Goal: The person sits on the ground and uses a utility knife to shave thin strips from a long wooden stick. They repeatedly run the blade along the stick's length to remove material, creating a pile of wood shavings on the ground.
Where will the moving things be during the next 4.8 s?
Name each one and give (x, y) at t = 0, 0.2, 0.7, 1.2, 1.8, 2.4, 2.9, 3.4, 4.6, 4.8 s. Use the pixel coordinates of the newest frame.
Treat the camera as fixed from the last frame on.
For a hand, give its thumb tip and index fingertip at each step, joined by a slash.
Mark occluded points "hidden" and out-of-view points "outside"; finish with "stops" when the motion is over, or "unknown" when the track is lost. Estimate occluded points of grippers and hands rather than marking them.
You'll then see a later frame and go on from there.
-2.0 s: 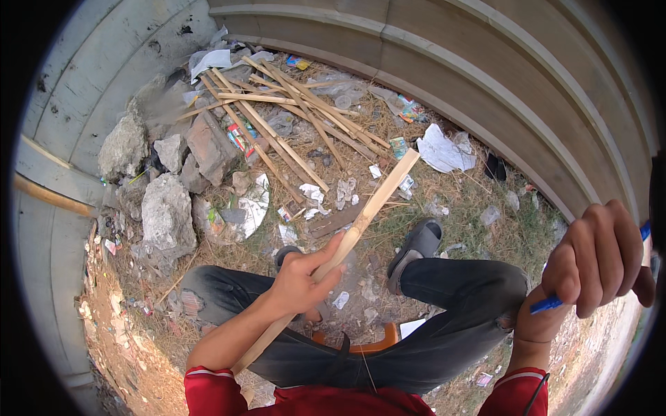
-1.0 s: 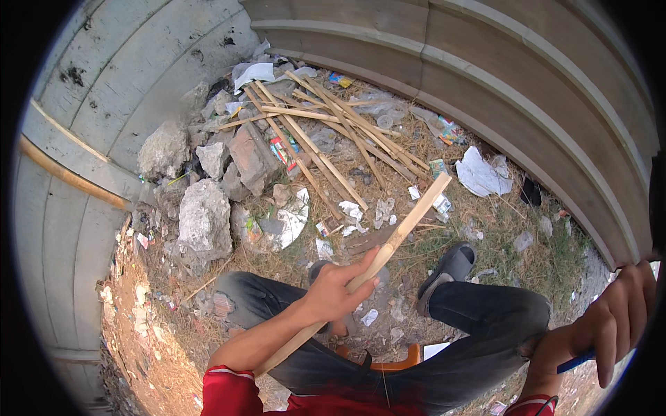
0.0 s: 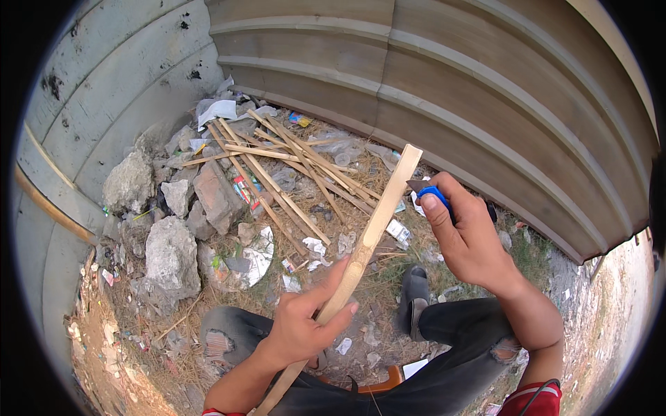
long flat bamboo stick: (350, 279) (366, 289) (359, 292) (356, 286) (350, 281) (349, 282) (350, 286) (330, 278) (376, 267) (363, 240)
blue utility knife: (435, 199) (455, 195) (432, 230) (436, 207) (400, 235) (418, 231) (401, 244) (411, 230) (461, 190) (402, 246)
left hand: (351, 309)/(341, 258) (362, 320)/(358, 269) (359, 309)/(360, 265) (356, 302)/(356, 258) (354, 301)/(352, 256) (354, 297)/(353, 254) (357, 295)/(357, 254) (348, 276)/(341, 239) (369, 296)/(372, 268) (361, 284)/(359, 250)
right hand: (428, 197)/(427, 203) (448, 193)/(448, 203) (426, 231)/(431, 240) (429, 209)/(430, 226) (395, 238)/(396, 250) (393, 242)/(397, 245) (393, 252)/(400, 248) (382, 243)/(382, 240) (454, 172)/(450, 190) (396, 251)/(405, 253)

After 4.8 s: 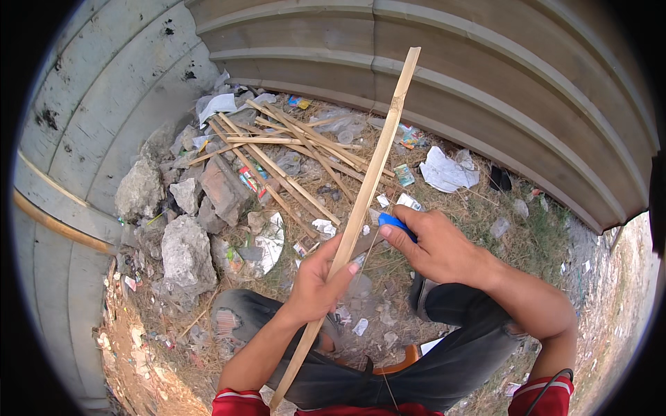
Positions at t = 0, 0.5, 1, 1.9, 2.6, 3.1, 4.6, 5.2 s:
long flat bamboo stick: (356, 220) (349, 239) (357, 258) (360, 242) (381, 252) (381, 252) (354, 233) (353, 229)
blue utility knife: (394, 225) (367, 253) (418, 145) (439, 156) (463, 160) (502, 137) (440, 163) (441, 172)
left hand: (355, 268)/(353, 232) (356, 269)/(348, 231) (363, 279)/(360, 243) (355, 285)/(361, 250) (367, 296)/(372, 261) (366, 296)/(370, 261) (343, 290)/(347, 251) (343, 289)/(347, 249)
right hand: (386, 231)/(401, 232) (386, 263)/(389, 257) (426, 162)/(432, 155) (433, 167)/(429, 152) (443, 164)/(439, 159) (481, 125)/(484, 137) (444, 162)/(433, 152) (443, 182)/(431, 151)

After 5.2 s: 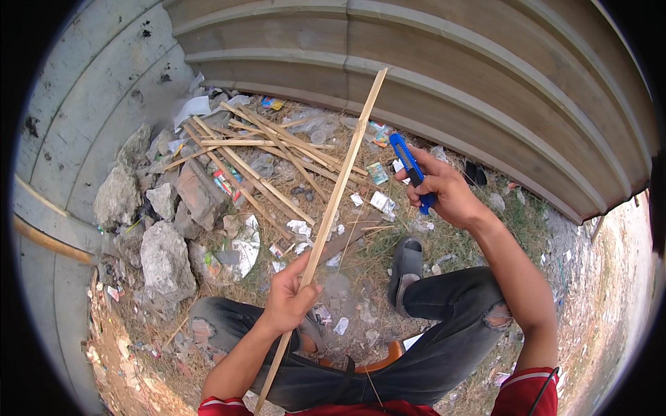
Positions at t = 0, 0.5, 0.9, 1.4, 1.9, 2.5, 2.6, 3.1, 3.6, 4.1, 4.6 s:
long flat bamboo stick: (325, 229) (321, 229) (320, 229) (318, 229) (317, 228) (330, 243) (327, 245) (320, 252) (339, 264) (340, 267) (355, 279)
blue utility knife: (411, 170) (403, 163) (405, 163) (404, 167) (411, 165) (356, 242) (352, 253) (341, 239) (406, 166) (422, 162) (417, 171)
left hand: (317, 289)/(320, 249) (315, 289)/(319, 248) (312, 287)/(318, 247) (311, 285)/(317, 247) (310, 284)/(315, 246) (324, 279)/(340, 253) (323, 279)/(338, 263) (319, 276)/(334, 253) (329, 294)/(347, 266) (325, 303)/(346, 273) (338, 309)/(352, 278)
right hand: (413, 179)/(401, 148) (416, 189)/(400, 147) (418, 183)/(403, 147) (415, 182)/(401, 147) (420, 178)/(403, 141) (348, 250)/(367, 249) (342, 259)/(365, 261) (335, 249)/(359, 240) (396, 168)/(421, 179) (409, 167)/(428, 172) (412, 177)/(414, 173)

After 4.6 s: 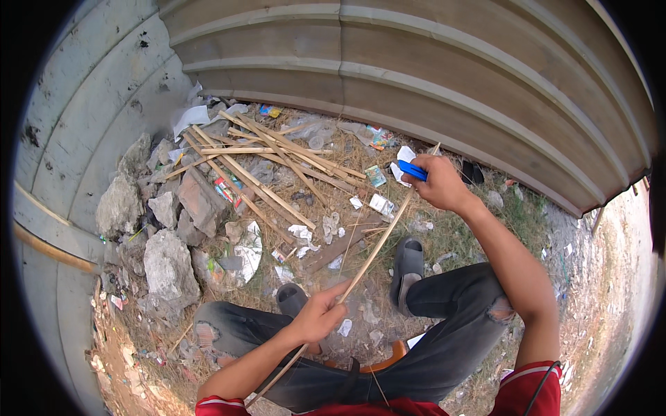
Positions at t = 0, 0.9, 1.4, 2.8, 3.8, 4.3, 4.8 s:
long flat bamboo stick: (357, 278) (351, 258) (328, 264) (324, 279) (344, 279) stops
blue utility knife: (413, 171) (409, 172) (349, 262) (369, 214) (388, 220) (388, 194) (445, 137)
left hand: (341, 308)/(353, 278) (348, 269)/(360, 254) (319, 258)/(340, 276) (320, 265)/(340, 284) (339, 271)/(358, 296) (336, 270)/(358, 295) (333, 273)/(352, 294)
right hand: (408, 177)/(410, 173) (383, 185)/(388, 177) (343, 273)/(358, 265) (360, 230)/(386, 225) (379, 231)/(375, 222) (369, 215)/(369, 215) (425, 141)/(437, 129)

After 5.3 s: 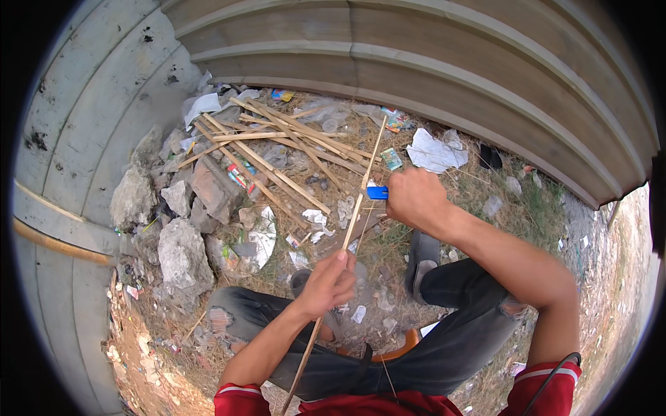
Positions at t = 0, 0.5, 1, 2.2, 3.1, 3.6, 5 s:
long flat bamboo stick: (341, 260) (347, 249) (343, 257) (354, 261) (367, 286) (327, 266) (342, 270)
blue utility knife: (379, 193) (435, 118) (384, 191) (405, 169) (432, 105) (372, 201) (439, 134)
left hand: (339, 248)/(355, 269) (348, 249)/(359, 271) (345, 260)/(352, 274) (363, 271)/(350, 233) (360, 294)/(372, 263) (328, 268)/(344, 239) (351, 278)/(347, 248)
right hand: (393, 199)/(401, 198) (446, 136)/(450, 131) (400, 197)/(407, 198) (379, 181)/(386, 183) (436, 120)/(439, 123) (385, 203)/(389, 201) (439, 148)/(449, 148)

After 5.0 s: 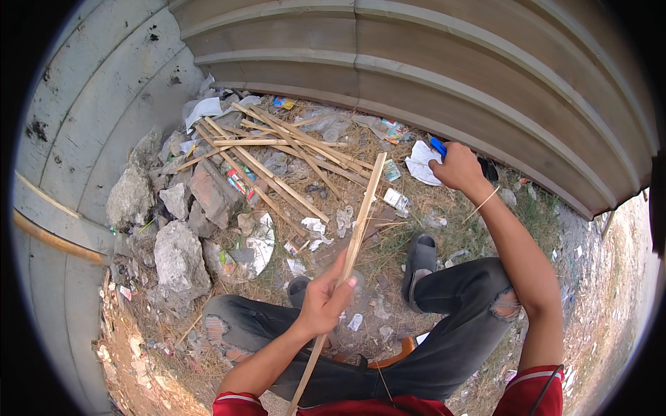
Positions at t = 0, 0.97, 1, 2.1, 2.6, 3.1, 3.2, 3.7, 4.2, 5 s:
long flat bamboo stick: (342, 279) (330, 274) (330, 274) (329, 281) (332, 278) (352, 300) (343, 290) (330, 278) (325, 281) (329, 273)
blue utility knife: (438, 148) (373, 202) (370, 209) (368, 225) (390, 205) (455, 105) (448, 135) (392, 164) (379, 167) (380, 173)
left hand: (352, 287)/(348, 258) (339, 277)/(334, 242) (339, 277)/(334, 242) (335, 288)/(338, 255) (335, 294)/(338, 259) (350, 323)/(356, 288) (347, 305)/(351, 270) (341, 284)/(337, 245) (336, 288)/(331, 252) (337, 285)/(331, 250)
right hand: (438, 161)/(448, 161) (366, 214)/(381, 206) (364, 220)/(380, 211) (361, 232)/(382, 224) (377, 213)/(394, 217) (447, 104)/(456, 126) (445, 137)/(452, 155) (366, 173)/(373, 182) (369, 166)/(383, 180) (369, 171)/(389, 195)

